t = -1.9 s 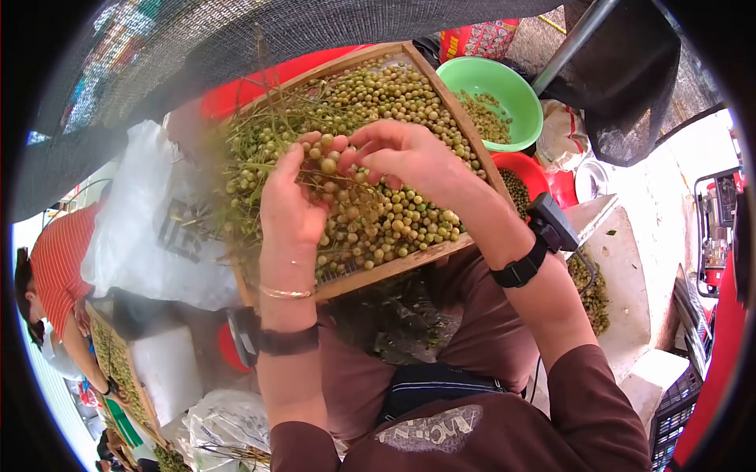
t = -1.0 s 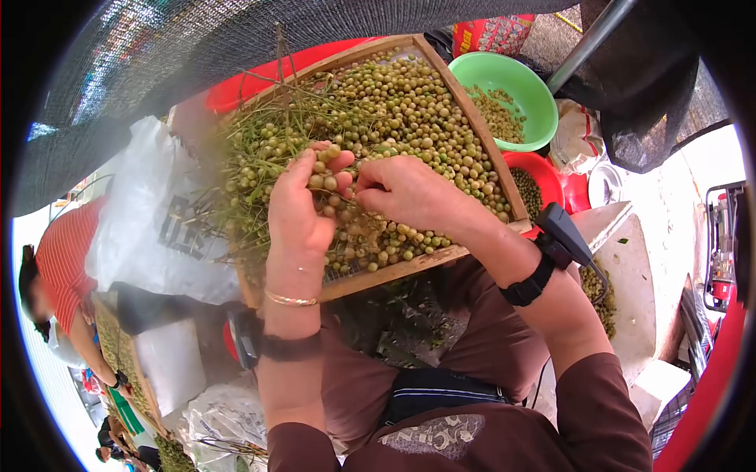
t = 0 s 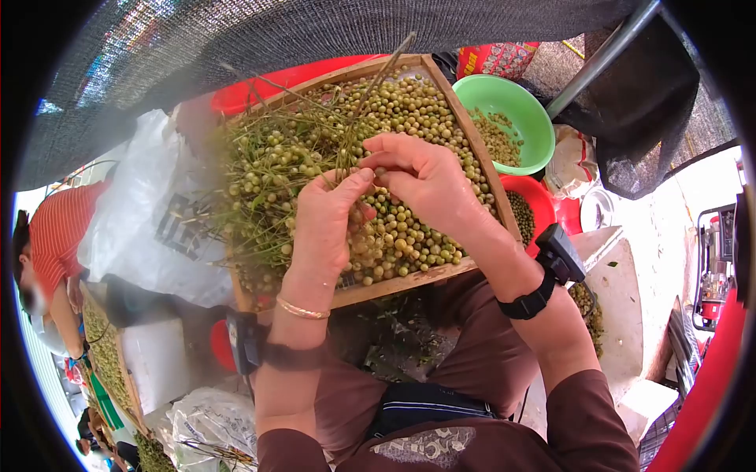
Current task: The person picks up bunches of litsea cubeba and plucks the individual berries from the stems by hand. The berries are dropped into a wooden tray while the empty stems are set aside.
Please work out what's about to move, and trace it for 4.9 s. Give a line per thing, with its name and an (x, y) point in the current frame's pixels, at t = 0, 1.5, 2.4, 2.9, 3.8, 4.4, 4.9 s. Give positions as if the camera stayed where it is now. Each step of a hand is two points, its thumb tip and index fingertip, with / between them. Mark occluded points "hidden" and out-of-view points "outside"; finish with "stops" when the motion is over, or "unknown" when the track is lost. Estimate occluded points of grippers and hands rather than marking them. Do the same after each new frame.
left hand: (361, 169)/(366, 174) (344, 169)/(361, 172) (336, 164)/(356, 160) (340, 168)/(362, 173) (327, 166)/(341, 163) (344, 171)/(358, 170) (332, 163)/(350, 167)
right hand: (388, 172)/(370, 149) (359, 193)/(345, 186) (367, 175)/(360, 182) (372, 176)/(354, 178) (370, 194)/(368, 192) (361, 178)/(361, 190) (374, 164)/(370, 180)

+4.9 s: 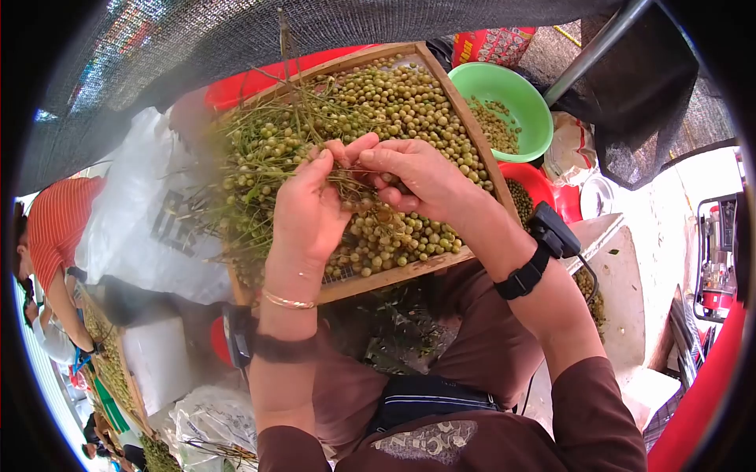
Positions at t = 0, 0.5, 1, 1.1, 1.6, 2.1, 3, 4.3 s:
litsea cubeba sprig with berries: (343, 177) (328, 175) (336, 175) (340, 176) (336, 179) (330, 168) (332, 171) (340, 165)
left hand: (324, 151)/(343, 154) (301, 146)/(317, 146) (299, 146)/(322, 142) (306, 146)/(334, 140) (318, 148)/(326, 152) (317, 146)/(321, 155) (319, 141)/(321, 161) (331, 144)/(334, 158)
right hand: (369, 150)/(365, 167) (391, 142)/(379, 153) (367, 193)/(368, 198) (376, 192)/(376, 201) (370, 192)/(372, 195) (354, 194)/(362, 176) (359, 192)/(366, 203) (357, 183)/(366, 184)

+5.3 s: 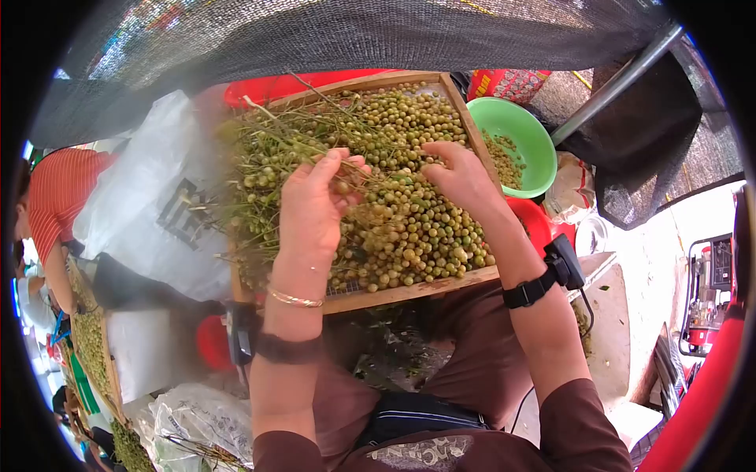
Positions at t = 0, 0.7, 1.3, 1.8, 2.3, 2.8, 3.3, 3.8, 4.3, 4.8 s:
litsea cubeba sprig with berries: (348, 177) (367, 175) (365, 179) (364, 179) (354, 175) (359, 176) (368, 191) (340, 195) (358, 169) (373, 189)
left hand: (334, 152)/(342, 152) (365, 170)/(380, 168) (359, 169)/(378, 162) (344, 166)/(362, 164) (313, 158)/(332, 153) (313, 159)/(330, 156) (329, 157)/(345, 158) (315, 150)/(327, 155) (362, 151)/(377, 152) (380, 170)/(383, 180)
right hand: (430, 163)/(428, 145) (393, 200)/(397, 193) (385, 204)/(378, 201) (377, 210)/(378, 208) (376, 199)/(379, 190) (392, 207)/(395, 216) (398, 206)/(399, 213) (406, 195)/(404, 177) (382, 197)/(385, 191) (395, 199)/(395, 190)

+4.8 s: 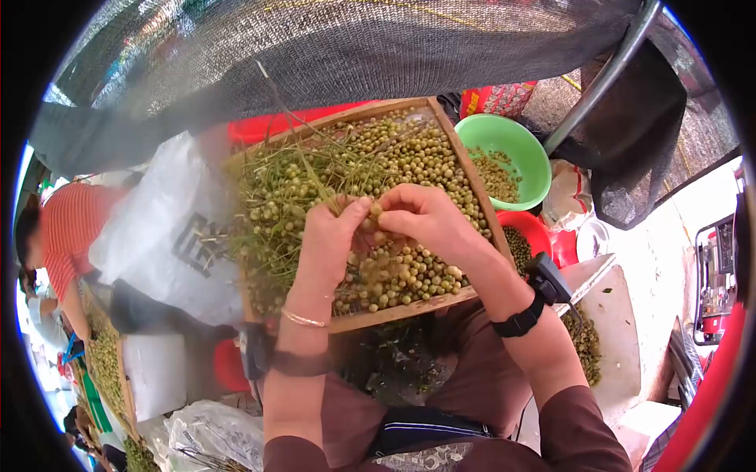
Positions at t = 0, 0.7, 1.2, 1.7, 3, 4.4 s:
litsea cubeba sprig with berries: (360, 218) (367, 222) (354, 224) (352, 223) (347, 225) (331, 227)
left hand: (365, 201)/(369, 209) (376, 211)/(377, 195) (367, 205)/(370, 189) (348, 198)/(352, 187) (359, 206)/(360, 198) (326, 194)/(328, 182)
right hand: (379, 226)/(381, 217) (389, 209)/(383, 213) (396, 211)/(388, 204) (368, 235)/(367, 237) (377, 220)/(373, 220) (397, 204)/(397, 203)

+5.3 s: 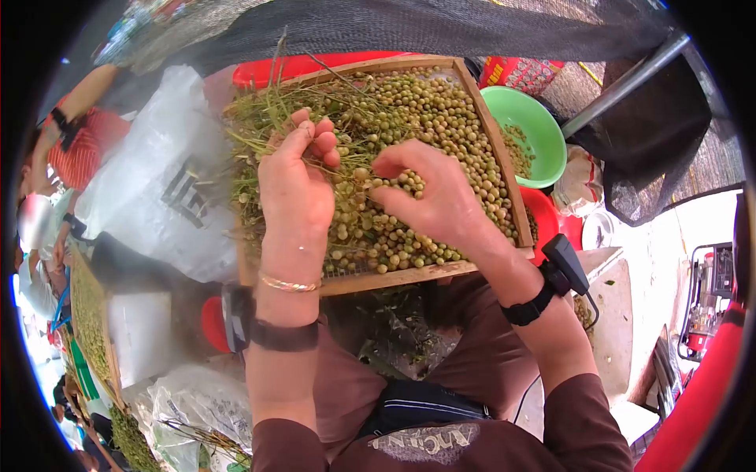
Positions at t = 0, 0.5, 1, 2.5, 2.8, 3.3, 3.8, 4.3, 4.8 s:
litsea cubeba sprig with berries: (331, 171) (352, 165) (337, 174) (367, 174) (364, 170) (377, 172) (380, 171) (374, 172) (368, 178)
left hand: (305, 126)/(303, 114) (314, 125)/(317, 114) (292, 121)/(311, 108) (353, 152)/(364, 146) (332, 153)/(345, 145) (357, 163)/(366, 148) (361, 164)/(369, 152) (352, 166)/(366, 154) (337, 163)/(355, 155)
right hand: (386, 184)/(385, 165) (414, 197)/(419, 193) (508, 126)/(514, 109) (421, 188)/(416, 169) (397, 204)/(395, 186) (400, 196)/(405, 180) (401, 196)/(410, 193) (406, 190)/(418, 190) (433, 172)/(431, 163)

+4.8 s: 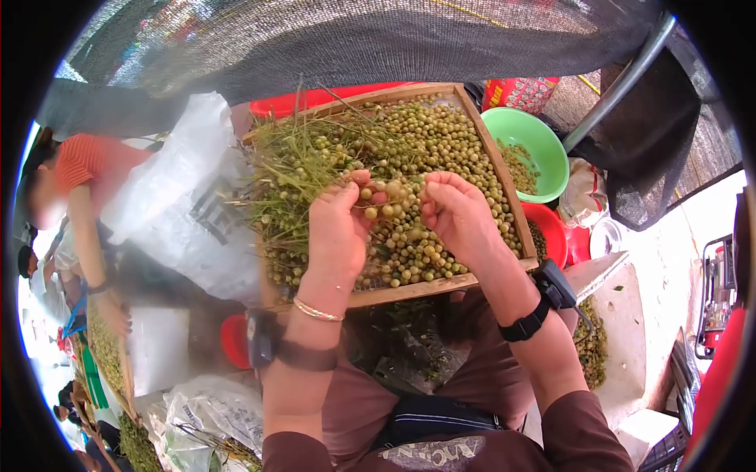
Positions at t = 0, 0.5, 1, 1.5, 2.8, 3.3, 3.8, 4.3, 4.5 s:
litsea cubeba sprig with berries: (378, 196) (389, 210) (385, 213) (394, 209) (391, 203) (390, 201) (383, 205) (352, 193) (356, 195)
left hand: (351, 184)/(366, 176) (382, 198)/(396, 196) (381, 193)/(389, 192) (396, 202)/(404, 201) (387, 178)/(394, 173) (382, 174)/(389, 169) (381, 176)/(389, 173) (332, 158)/(338, 152) (336, 158)/(342, 152)
right hand: (433, 188)/(431, 180) (416, 198)/(412, 199) (410, 206)/(407, 205) (418, 208)/(415, 203) (412, 203)/(405, 209) (411, 193)/(412, 211) (406, 204)/(405, 206) (416, 194)/(412, 166) (397, 208)/(392, 194)

